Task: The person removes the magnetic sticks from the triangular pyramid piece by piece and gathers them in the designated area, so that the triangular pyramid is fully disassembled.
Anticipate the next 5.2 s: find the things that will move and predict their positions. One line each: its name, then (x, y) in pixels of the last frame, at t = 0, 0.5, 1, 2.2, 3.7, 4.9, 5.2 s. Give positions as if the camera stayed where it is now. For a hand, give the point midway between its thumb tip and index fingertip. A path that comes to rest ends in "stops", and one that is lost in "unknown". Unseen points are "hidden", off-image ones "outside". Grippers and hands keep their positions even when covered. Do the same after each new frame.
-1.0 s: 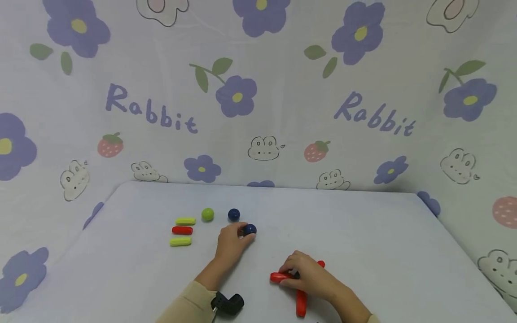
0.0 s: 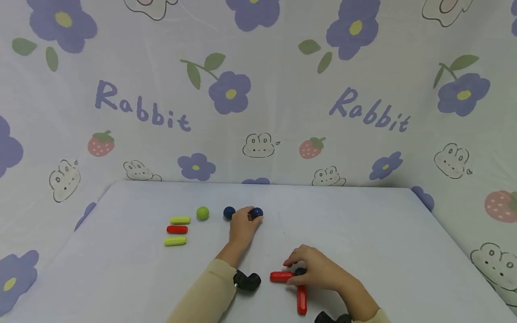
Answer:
dark blue magnetic ball: (301, 274) (300, 275) (296, 273) (281, 273) stops
red magnetic stick: (302, 300) (301, 299) (293, 296) (269, 291) (254, 282) (173, 260) (173, 259)
red magnetic stick: (282, 276) (282, 276) (277, 272) (265, 265) stops
red magnetic stick: (314, 265) (313, 267) (310, 265) (296, 273) stops
left hand: (263, 207) (263, 208) (258, 214) (275, 280) (260, 272) (187, 250) (186, 250)
right hand: (287, 265) (299, 264) (294, 262) (280, 263) stops

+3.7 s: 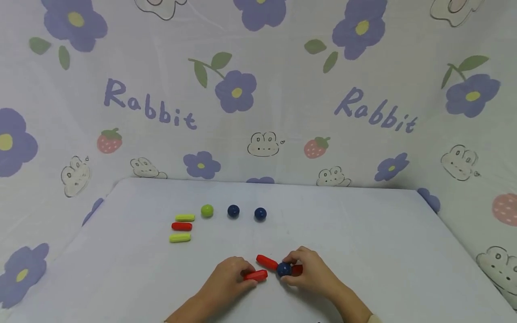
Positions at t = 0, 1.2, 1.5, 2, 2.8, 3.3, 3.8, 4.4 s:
dark blue magnetic ball: (284, 270) (285, 270) (285, 269) (284, 271) (267, 288) (267, 288) (270, 287) (272, 284)
red magnetic stick: (255, 276) (178, 253) stops
red magnetic stick: (267, 262) (268, 261) (268, 262) (266, 264) (248, 284) (247, 286) (238, 280) (209, 267)
red magnetic stick: (298, 269) (298, 270) (298, 270) (298, 271) (282, 283) (281, 283) (284, 282) (287, 281)
left hand: (262, 268) (191, 245) (191, 245) (210, 241) (253, 273) (253, 275) (247, 272) (217, 258)
right hand: (285, 262) (284, 261) (284, 261) (283, 262) (269, 278) (267, 278) (271, 277) (273, 274)

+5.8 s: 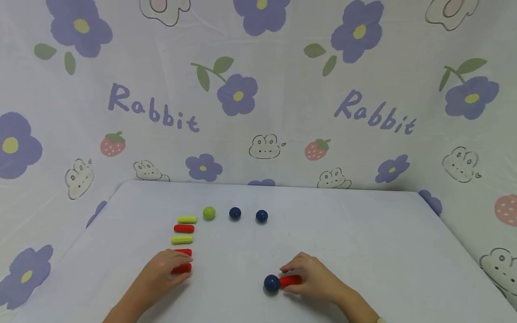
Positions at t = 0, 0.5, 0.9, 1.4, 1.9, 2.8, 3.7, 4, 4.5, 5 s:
dark blue magnetic ball: (271, 284) (270, 285) (269, 283) (267, 281) (268, 253) (291, 219) stops
red magnetic stick: (291, 281) (290, 283) (289, 282) (287, 283) (290, 276) (300, 269) (299, 267) (293, 271) (275, 281) (222, 287)
left hand: (204, 259) (267, 271) (276, 272) (273, 269) (275, 244) (295, 213) (293, 230) (291, 259) (274, 270) (227, 274)
right hand: (283, 270) (286, 274) (286, 272) (287, 272) (291, 267) (299, 260) (299, 259) (295, 262) (286, 271) (286, 272)

